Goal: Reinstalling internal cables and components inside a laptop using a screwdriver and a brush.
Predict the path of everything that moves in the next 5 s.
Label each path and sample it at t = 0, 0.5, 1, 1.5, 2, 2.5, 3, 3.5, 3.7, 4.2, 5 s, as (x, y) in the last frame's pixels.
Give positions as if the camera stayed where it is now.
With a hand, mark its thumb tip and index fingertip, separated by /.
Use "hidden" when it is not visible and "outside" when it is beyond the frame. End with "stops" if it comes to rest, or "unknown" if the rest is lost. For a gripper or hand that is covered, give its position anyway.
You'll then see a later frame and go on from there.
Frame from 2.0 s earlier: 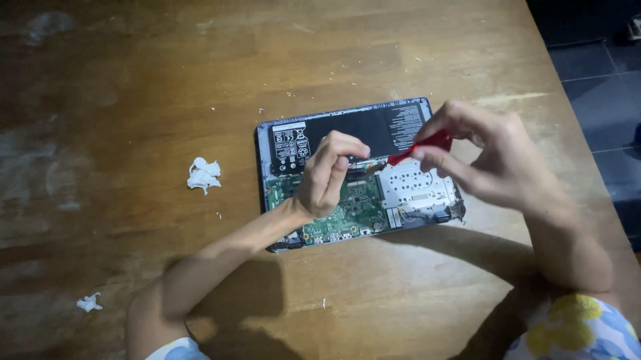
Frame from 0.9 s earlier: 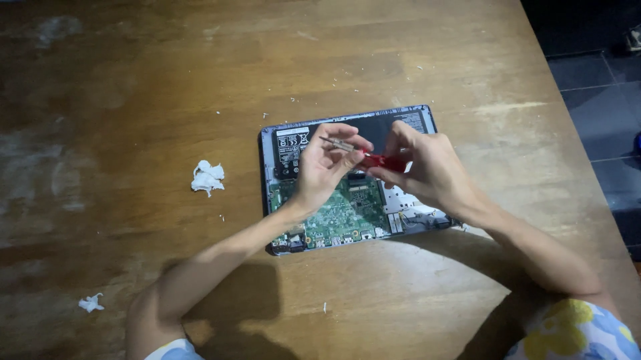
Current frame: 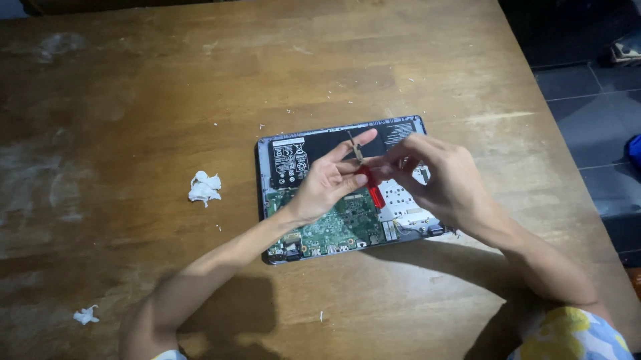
red-handled screwdriver: (367, 173) (373, 184) (374, 188) (376, 186) (374, 181) (373, 182) (375, 184) (373, 178) (353, 157) (336, 144) (339, 146)
left hand: (373, 183)/(372, 133) (375, 189)/(382, 139) (374, 193)/(380, 138) (377, 190)/(365, 127) (377, 188)/(364, 129) (377, 188)/(370, 133) (379, 191)/(383, 141) (373, 185)/(379, 139) (354, 160)/(356, 122) (334, 145)/(326, 109) (339, 148)/(329, 111)
right hand: (386, 171)/(386, 166) (386, 160)/(378, 153) (390, 159)/(384, 154) (376, 179)/(376, 171) (372, 179)/(375, 172) (374, 180)/(373, 170) (376, 182)/(375, 173) (391, 178)/(387, 169) (394, 177)/(387, 170) (376, 185)/(374, 187) (372, 174)/(372, 178)

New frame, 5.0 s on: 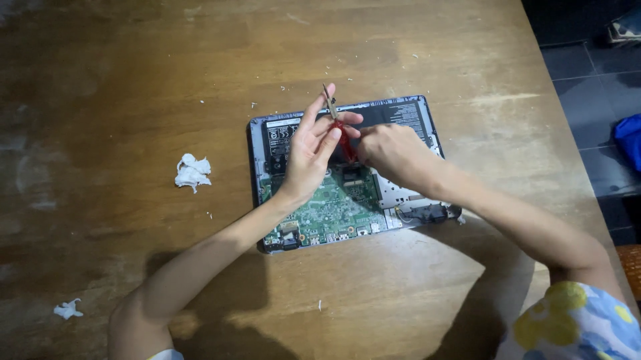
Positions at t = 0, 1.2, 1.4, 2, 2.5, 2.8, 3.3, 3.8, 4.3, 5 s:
red-handled screwdriver: (339, 126) (358, 123) (425, 115) (385, 147) (386, 146) (389, 148) (393, 148) (385, 147) hidden hidden
left hand: (339, 128)/(328, 87) (353, 138)/(322, 81) (349, 142)/(341, 97) (346, 162)/(371, 133) (347, 164)/(371, 129) (347, 165)/(372, 129) (348, 163)/(371, 132) (354, 158)/(371, 143) (374, 160)/(377, 155) (369, 153)/(373, 152)
right hand: (370, 156)/(370, 161) (369, 139)/(365, 129) (420, 123)/(415, 118) (382, 154)/(376, 143) (389, 150)/(384, 136) (384, 156)/(387, 149) (386, 152)/(393, 150) (390, 148)/(384, 143) (379, 146)/(396, 149) (373, 152)/(381, 152)

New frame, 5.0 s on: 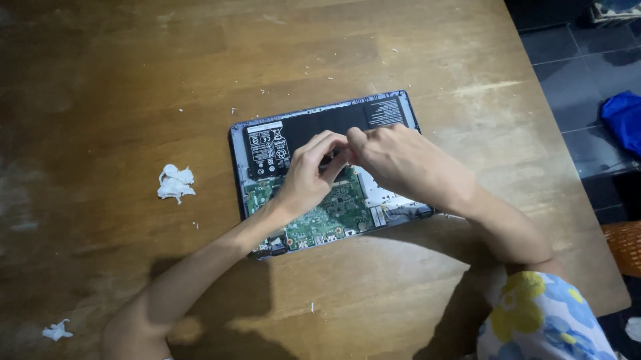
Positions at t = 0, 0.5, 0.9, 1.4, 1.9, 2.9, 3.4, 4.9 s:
left hand: (352, 155)/(356, 154) (352, 157)/(357, 153) (335, 170)/(349, 158) (348, 249)/(359, 220) (345, 248)/(359, 218) (347, 246)/(359, 217) (348, 245)/(358, 216) (367, 272)/(370, 274)
right hand: (355, 154)/(363, 154) (346, 152)/(362, 142) (350, 155)/(366, 149) (365, 152)/(363, 160) (359, 148)/(361, 149) (349, 134)/(361, 157) (366, 159)/(352, 153) (367, 152)/(367, 144)

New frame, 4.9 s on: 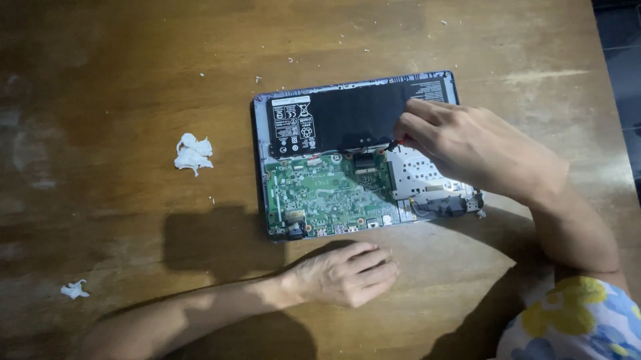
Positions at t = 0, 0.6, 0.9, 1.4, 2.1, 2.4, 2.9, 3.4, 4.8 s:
red-handled screwdriver: (401, 141) (401, 147) (403, 143) (392, 145) (386, 150) (390, 148) (398, 146) (395, 143) (222, 164)
left hand: (387, 269)/(390, 271) (382, 266)/(384, 270) (381, 266)/(383, 271) (373, 259)/(382, 266) (377, 262)/(386, 267) (380, 263)/(384, 268) (378, 263)/(385, 266) (375, 263)/(384, 267) (384, 266)/(382, 267)
right hand: (404, 142)/(404, 132) (411, 148)/(411, 145) (398, 148)/(403, 130) (408, 139)/(407, 140) (385, 142)/(400, 137) (393, 150)/(403, 151) (397, 148)/(411, 142) (393, 144)/(409, 138) (223, 189)/(221, 191)

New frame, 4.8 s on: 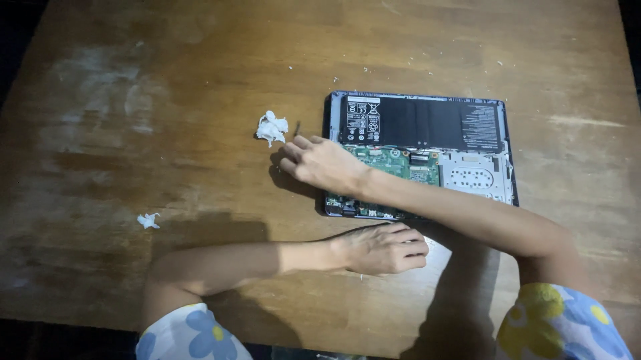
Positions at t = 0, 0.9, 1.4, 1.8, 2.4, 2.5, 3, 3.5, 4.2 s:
red-handled screwdriver: (291, 143) (269, 146) stops
opened laptop with exposed motherboard: (419, 157) (425, 156) (418, 157) (421, 158) (433, 155) (436, 154) (438, 152) (422, 153) (419, 153)
left hand: (421, 257)/(417, 259) (320, 177)/(328, 152) (317, 174)/(321, 162) (308, 173)/(317, 154) (332, 176)/(333, 168) (328, 176)/(329, 166) (333, 170)/(325, 145) (319, 175)/(313, 150) (332, 181)/(321, 154)
right hand: (292, 161)/(290, 162) (500, 146)/(510, 128) (510, 147)/(514, 131) (514, 147)/(515, 126) (527, 135)/(516, 139) (529, 130)/(521, 129) (519, 125)/(503, 132) (508, 132)/(501, 133) (423, 87)/(421, 88)

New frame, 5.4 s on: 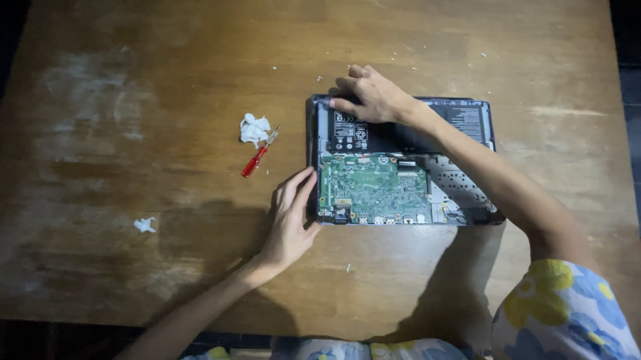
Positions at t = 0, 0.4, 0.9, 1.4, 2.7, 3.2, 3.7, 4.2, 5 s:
left hand: (317, 217)/(314, 173) (312, 218)/(310, 172) (296, 186)/(305, 161) (305, 132)/(295, 126) (311, 160)/(310, 121) (304, 153)/(313, 124) (308, 149)/(308, 139) (291, 142)/(285, 128) (349, 161)/(334, 133)
right hand: (331, 104)/(341, 95) (378, 255)/(357, 174) (375, 238)/(362, 211) (379, 234)/(367, 206) (473, 144)/(484, 133) (470, 144)/(470, 147) (477, 139)/(475, 137) (471, 131)/(465, 135) (352, 157)/(349, 151)

